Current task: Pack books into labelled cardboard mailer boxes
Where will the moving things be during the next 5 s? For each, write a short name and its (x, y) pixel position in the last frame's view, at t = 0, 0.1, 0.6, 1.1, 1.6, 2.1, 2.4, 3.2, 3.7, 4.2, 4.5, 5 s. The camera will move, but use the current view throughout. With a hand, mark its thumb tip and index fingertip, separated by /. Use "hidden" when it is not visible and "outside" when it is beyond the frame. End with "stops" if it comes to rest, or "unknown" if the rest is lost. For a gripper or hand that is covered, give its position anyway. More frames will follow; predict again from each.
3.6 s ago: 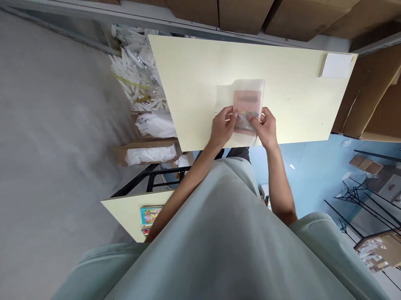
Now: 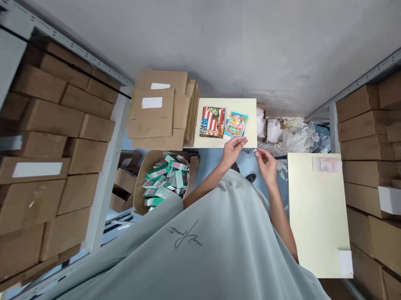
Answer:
cardboard mailer box with white label: (152, 113) (152, 113) (126, 109) (113, 108) (192, 86) (330, 210) (347, 233) (368, 229) (384, 244) (375, 248) (380, 250) (365, 239)
left hand: (246, 142)/(246, 139) (231, 139)/(232, 136) (152, 132)/(149, 134) (142, 130)/(144, 132) (186, 109)/(188, 107) (303, 191)/(303, 177) (323, 198)/(329, 190) (352, 201)/(355, 198) (354, 212)/(367, 210) (357, 230)/(364, 227) (364, 239)/(376, 227) (351, 222)/(341, 215)
right hand: (256, 153)/(254, 150) (237, 150)/(237, 148) (164, 133)/(167, 130) (141, 125)/(148, 130) (207, 145)/(213, 148) (335, 246)/(340, 243) (333, 261)/(332, 261) (342, 252)/(331, 241) (361, 256)/(354, 250) (332, 238)/(339, 236) (345, 243)/(348, 246) (354, 249)/(346, 249)

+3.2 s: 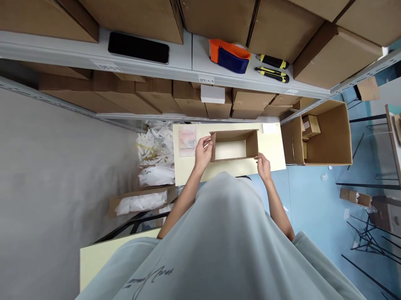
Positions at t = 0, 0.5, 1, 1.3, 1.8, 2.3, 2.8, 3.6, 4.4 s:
cardboard mailer box with white label: (234, 145) (244, 137) (250, 141) (250, 139) (245, 142) (246, 135) (251, 141) (248, 148) (240, 142)
left hand: (214, 141)/(211, 137) (223, 147)/(219, 136) (238, 147)/(234, 143) (245, 142)/(234, 128) (236, 141)/(232, 143) (234, 135)/(224, 125) (239, 136)/(231, 129) (235, 148)/(228, 140) (230, 138)/(223, 130)
right hand: (258, 154)/(253, 154) (259, 141)/(257, 141) (249, 161)/(249, 149) (253, 148)/(255, 142) (257, 140)/(258, 143) (255, 133)/(258, 137) (260, 139)/(261, 143) (257, 147)/(257, 148) (250, 139)/(250, 139)

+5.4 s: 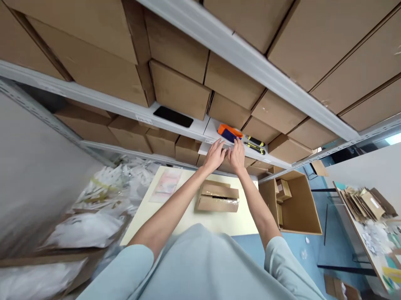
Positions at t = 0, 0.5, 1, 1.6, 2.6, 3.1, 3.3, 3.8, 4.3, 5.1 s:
orange and blue tape dispenser: (230, 133) (228, 133) (233, 180) (235, 197) (233, 207) (237, 200) (233, 196) (230, 195) (229, 195) (239, 197)
left hand: (224, 150)/(225, 142) (226, 151)/(227, 145) (230, 194)/(227, 191) (238, 189)/(234, 184) (229, 199)/(224, 201) (204, 194)/(201, 198) (203, 193)/(200, 196) (201, 193)/(197, 196) (201, 196)/(198, 195) (202, 196)/(199, 195)
right hand: (230, 148)/(234, 140) (232, 140)/(232, 134) (232, 191)/(229, 187) (236, 207)/(231, 198) (237, 218)/(238, 217) (240, 206)/(246, 207) (234, 202)/(240, 201) (230, 201)/(235, 200) (229, 202)/(235, 200) (239, 202)/(243, 203)

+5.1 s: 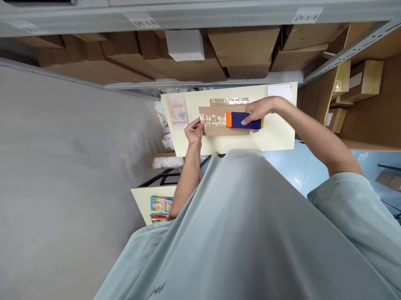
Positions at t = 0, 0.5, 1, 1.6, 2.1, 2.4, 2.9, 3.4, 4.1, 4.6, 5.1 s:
cardboard mailer box with white label: (224, 119) (224, 119) (224, 119) (224, 119) (224, 119) (225, 121) (225, 120) (216, 119) (172, 153) stops
orange and blue tape dispenser: (244, 120) (273, 120) (272, 119) outside outside outside stops
left hand: (206, 120)/(202, 119) (203, 116)/(201, 118) (204, 120)/(201, 118) (199, 55)/(187, 0) (198, 72)/(188, 40) (207, 122)/(203, 116) (205, 121)/(206, 118) (198, 113)/(191, 101) unknown
right hand: (240, 129)/(251, 128) (266, 126)/(276, 126) (263, 127)/(266, 122) (197, 25)/outside outside (239, 121)/(252, 112) (245, 117)/(246, 113) unknown

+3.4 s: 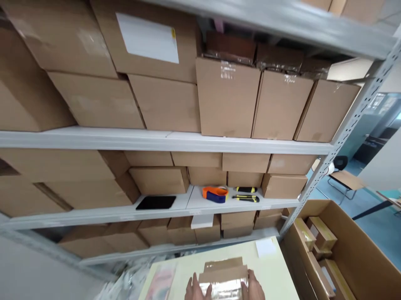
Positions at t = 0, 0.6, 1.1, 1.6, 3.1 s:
left hand: (207, 278)/(201, 266) (211, 88)/(189, 76) (212, 49)/(200, 57) (217, 50)/(205, 57) (198, 129)/(188, 119)

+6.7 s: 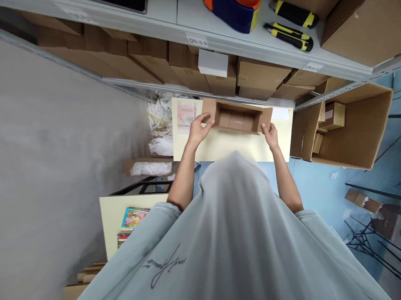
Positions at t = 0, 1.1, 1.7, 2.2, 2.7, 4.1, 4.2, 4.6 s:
pink book in translucent plastic bag: (186, 116) (186, 121) (230, 121) (236, 120) (235, 123) hidden hidden hidden
cardboard mailer box with white label: (237, 118) (242, 115) (242, 115) (242, 115) (238, 120) (237, 121) (235, 122) (233, 133)
left hand: (213, 121)/(211, 115) (182, 126)/(179, 125) (224, 117)/(231, 108) (226, 118)/(230, 119) (225, 126)/(227, 114) (222, 115)/(221, 111) (219, 117)/(215, 111) (217, 133)/(211, 129)

